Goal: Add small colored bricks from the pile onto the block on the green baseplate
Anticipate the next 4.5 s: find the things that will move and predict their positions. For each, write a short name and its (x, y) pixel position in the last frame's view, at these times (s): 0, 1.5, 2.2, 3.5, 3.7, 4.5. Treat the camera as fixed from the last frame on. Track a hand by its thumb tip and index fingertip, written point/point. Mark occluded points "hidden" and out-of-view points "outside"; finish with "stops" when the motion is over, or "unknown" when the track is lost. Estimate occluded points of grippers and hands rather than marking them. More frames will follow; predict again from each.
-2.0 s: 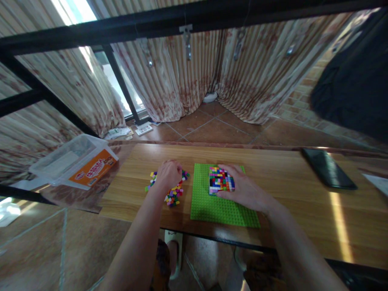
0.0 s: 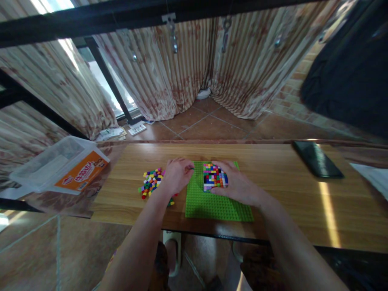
small dark blue brick: (192, 168) (203, 176) (204, 178) hidden hidden hidden
small dark brick: hidden hidden hidden (189, 175) (197, 174) (214, 176)
left hand: (191, 171)/(194, 171) (202, 177)/(204, 180) (202, 177)/(206, 182) (186, 178)/(190, 181) (195, 176)/(199, 179) (212, 178)/(215, 178)

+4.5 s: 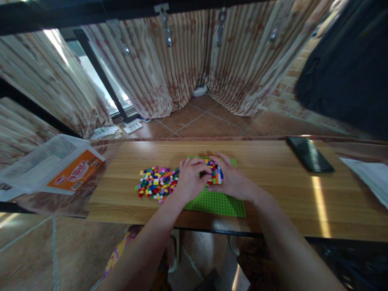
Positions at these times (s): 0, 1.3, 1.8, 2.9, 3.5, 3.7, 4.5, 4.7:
small purple brick: hidden hidden hidden (191, 170) (210, 173) (209, 172) hidden hidden
left hand: (209, 175)/(211, 175) (209, 174)/(211, 176) (176, 169)/(182, 170) (190, 171)/(195, 172) (207, 176)/(211, 175) (208, 175)/(210, 173) stops
right hand: (207, 190)/(207, 158) (214, 173)/(209, 157) (218, 160)/(218, 153) (216, 161)/(216, 157) (216, 161)/(215, 156) (215, 162)/(215, 156) (212, 172)/(210, 155) (212, 172)/(210, 155)

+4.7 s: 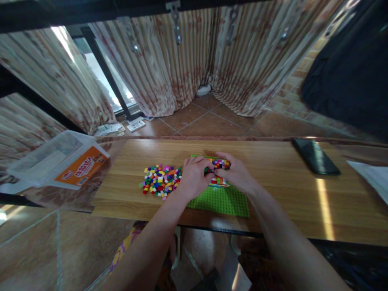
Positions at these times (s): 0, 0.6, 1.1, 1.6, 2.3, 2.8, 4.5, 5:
small pink brick: hidden (186, 168) (191, 166) (197, 164) (211, 171) hidden hidden hidden
left hand: (212, 174)/(213, 171) (178, 167)/(184, 166) (185, 168)/(186, 173) (197, 165)/(200, 166) (208, 175)/(215, 171) (209, 173)/(213, 166) unknown
right hand: (216, 171)/(214, 154) (219, 162)/(218, 155) (219, 163)/(218, 156) (219, 163)/(217, 156) (219, 163)/(216, 155) (214, 168)/(214, 155) (219, 159)/(215, 159) (191, 184)/(183, 182)

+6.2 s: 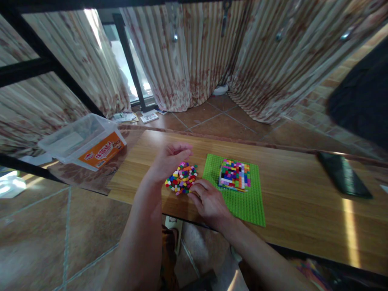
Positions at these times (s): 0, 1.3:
left hand: (194, 154)/(194, 151) (226, 169)/(227, 171)
right hand: (190, 194)/(189, 196) (234, 169)/(229, 169)

